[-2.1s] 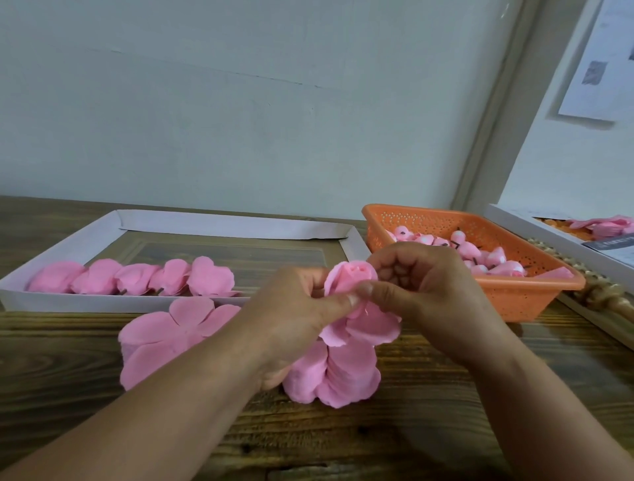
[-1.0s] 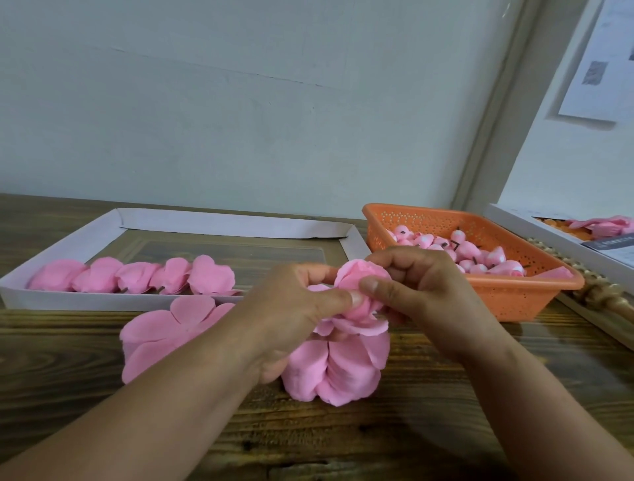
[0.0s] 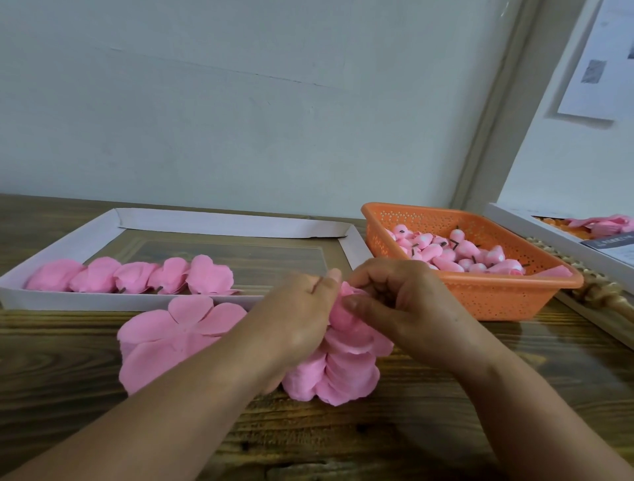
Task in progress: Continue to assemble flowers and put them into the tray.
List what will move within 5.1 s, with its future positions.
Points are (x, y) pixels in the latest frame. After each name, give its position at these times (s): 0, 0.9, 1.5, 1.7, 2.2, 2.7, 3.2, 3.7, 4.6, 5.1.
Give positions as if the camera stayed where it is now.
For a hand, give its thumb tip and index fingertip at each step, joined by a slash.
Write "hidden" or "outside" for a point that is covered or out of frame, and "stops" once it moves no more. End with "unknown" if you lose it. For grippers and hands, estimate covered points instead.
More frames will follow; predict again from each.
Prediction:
pink fabric rose: (347, 312) (354, 293) (352, 299) (352, 305) (369, 298) (361, 303) (353, 302) (363, 301) (359, 298) (359, 289)
left hand: (343, 263)/(359, 313) (335, 278)/(356, 286) (358, 288)/(372, 294) (356, 289)/(370, 295) (359, 335)/(368, 307) (352, 291)/(345, 299) (334, 280)/(334, 279) (362, 305)/(382, 298) (364, 294)/(380, 311) (364, 293)/(374, 309)
right hand: (342, 300)/(342, 302) (354, 278)/(362, 282) (355, 285)/(359, 284) (346, 285)/(362, 291) (371, 270)/(384, 280) (362, 289)/(371, 290) (357, 278)/(367, 294) (364, 275)/(371, 291) (359, 280)/(368, 289) (374, 249)/(374, 252)

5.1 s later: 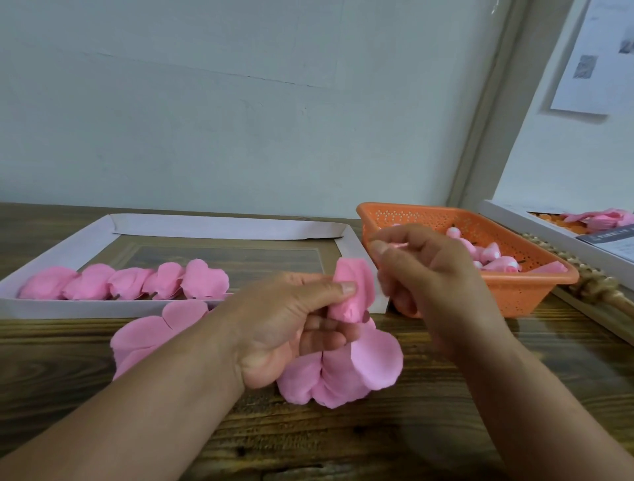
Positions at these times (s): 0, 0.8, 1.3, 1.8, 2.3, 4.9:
pink fabric rose: (352, 291) (360, 279) (363, 280) (357, 276) (353, 269) (308, 284)
left hand: (357, 294)/(368, 311) (354, 302)/(354, 300) (360, 270)/(380, 294) (357, 278)/(381, 288) (349, 271)/(372, 286) (329, 248)/(337, 281)
right hand: (366, 250)/(367, 252) (350, 292)/(355, 290) (353, 292)/(370, 291) (359, 271)/(375, 280) (373, 270)/(367, 266) (336, 249)/(326, 240)

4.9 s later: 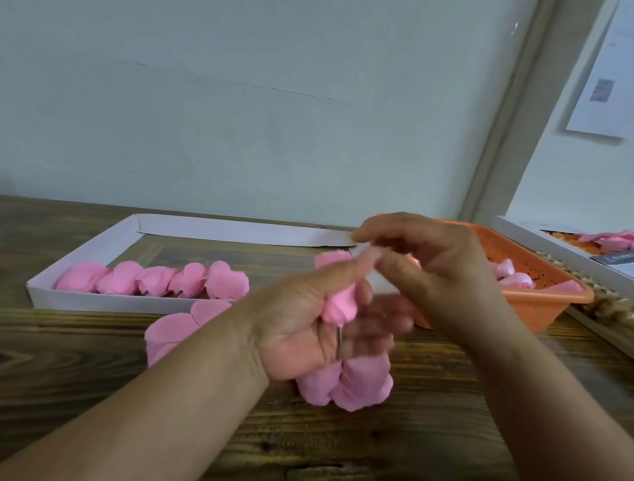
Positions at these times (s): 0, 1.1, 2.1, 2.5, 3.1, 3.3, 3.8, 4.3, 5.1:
pink fabric rose: (337, 290) (294, 227) (270, 284) (265, 296) (264, 287) stops
left hand: (357, 256)/(362, 288) (307, 181)/(312, 223) (281, 270)/(263, 285) (278, 272)/(263, 283) (271, 253)/(249, 279) (268, 258)/(249, 299) (287, 260)/(263, 285) (239, 266)/(196, 290) (337, 309)/(352, 290)
right hand: (365, 258)/(355, 249) (373, 255)/(386, 229) (408, 249)/(416, 226) (408, 251)/(414, 229) (408, 251)/(413, 231) (407, 251)/(412, 232) (408, 252)/(413, 233) (408, 251)/(413, 234) (485, 278)/(478, 273)

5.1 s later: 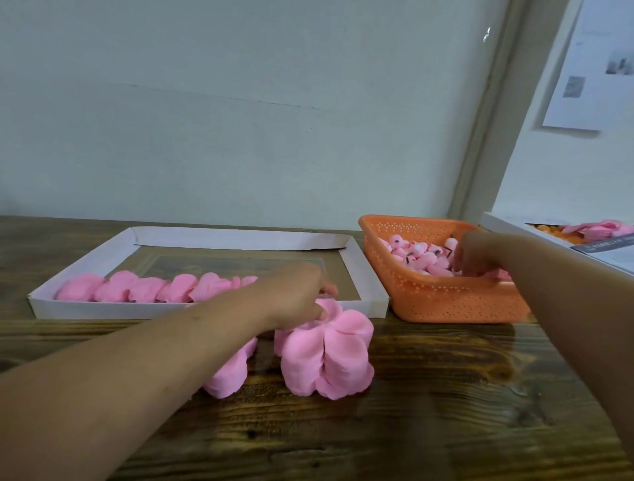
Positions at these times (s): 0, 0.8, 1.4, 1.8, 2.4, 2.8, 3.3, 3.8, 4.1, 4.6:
pink five-petal fabric sheet: (326, 326) (326, 325) (326, 325) (328, 321) (324, 284) (321, 289) (314, 288) (316, 285) (319, 291) (308, 294)
pink foam bud with stem: hidden hidden hidden (464, 231) (397, 222) (356, 266) (354, 272) (368, 263) (351, 277) (334, 294)
left hand: (322, 306)/(337, 288) (324, 302)/(330, 303) (318, 301)/(318, 309) (319, 297)/(330, 285) (315, 284)/(328, 272) (307, 277)/(325, 277) (302, 248)/(355, 273) (316, 277)/(331, 276) (312, 276)/(337, 280) (327, 279)/(335, 284)
right hand: (467, 271)/(461, 267) (457, 270)/(452, 255) (463, 251)/(464, 243) (463, 227)/(458, 230) (383, 228)/(388, 216) (347, 279)/(343, 273) (344, 280)/(339, 276) (363, 266)/(351, 266) (343, 284)/(336, 274) (334, 301)/(321, 294)

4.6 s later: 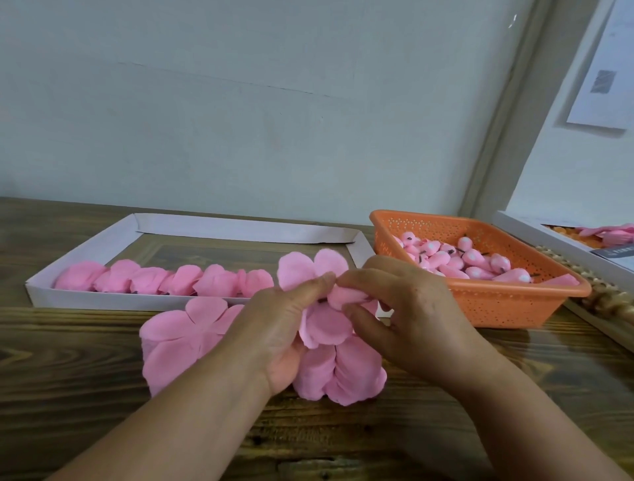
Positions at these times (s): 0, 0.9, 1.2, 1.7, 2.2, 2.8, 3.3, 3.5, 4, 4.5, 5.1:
pink five-petal fabric sheet: (323, 296) (319, 288) (318, 295) (316, 293) (331, 292) (342, 301) (340, 300) (330, 301) (326, 303) (337, 311) (340, 317)
pink foam bud with stem: (349, 295) (334, 289) (326, 298) (334, 293) (341, 287) (358, 286) (354, 283) (348, 292) (342, 299) (348, 299) (349, 296)
left hand: (341, 278)/(349, 284) (320, 273)/(333, 274) (322, 287)/(329, 292) (319, 282)/(327, 289) (333, 279)/(341, 280) (347, 290)/(362, 286) (327, 271)/(341, 280) (323, 272)/(346, 287) (316, 271)/(331, 284) (325, 249)/(373, 308) (357, 323)/(366, 323)
right hand: (349, 302)/(335, 295) (341, 300)/(337, 295) (338, 310)/(334, 312) (343, 325)/(334, 325) (336, 299)/(347, 260) (345, 307)/(343, 277) (340, 297)/(338, 284) (335, 306)/(330, 296) (329, 316)/(323, 305) (334, 316)/(331, 290) (331, 320)/(334, 299)

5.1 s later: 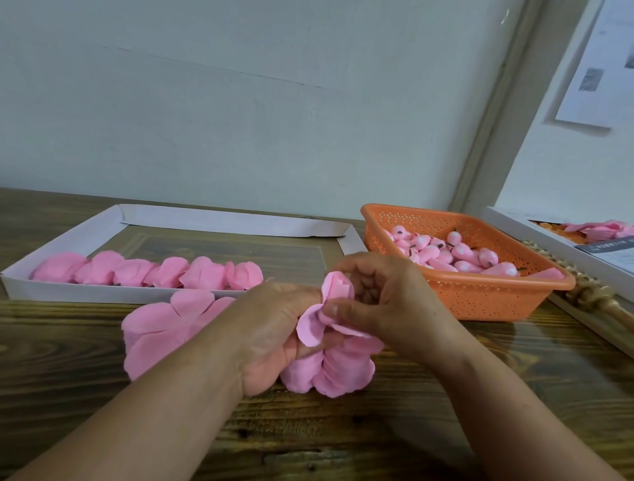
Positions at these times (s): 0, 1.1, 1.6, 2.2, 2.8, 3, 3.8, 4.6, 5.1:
pink five-petal fabric sheet: (329, 308) (329, 302) (336, 314) (344, 302) (343, 298) (345, 300) (346, 306) (357, 305) (344, 298)
pink foam bud with stem: (338, 288) (345, 291) (336, 305) (348, 291) (344, 282) (347, 282) (350, 285) (371, 281) (354, 293)
left hand: (345, 315)/(354, 315) (306, 277)/(336, 292) (326, 248)/(373, 311) (332, 285)/(358, 296) (335, 295)/(359, 305) (342, 298)/(359, 304) (352, 292)/(356, 305) (354, 334)/(384, 303) (345, 319)/(333, 311)
right hand: (319, 312)/(323, 290) (331, 305)/(340, 295) (324, 316)/(326, 300) (329, 304)/(347, 292) (352, 286)/(339, 286) (346, 298)/(341, 285) (344, 302)/(334, 273) (356, 289)/(360, 280) (360, 287)/(359, 277)

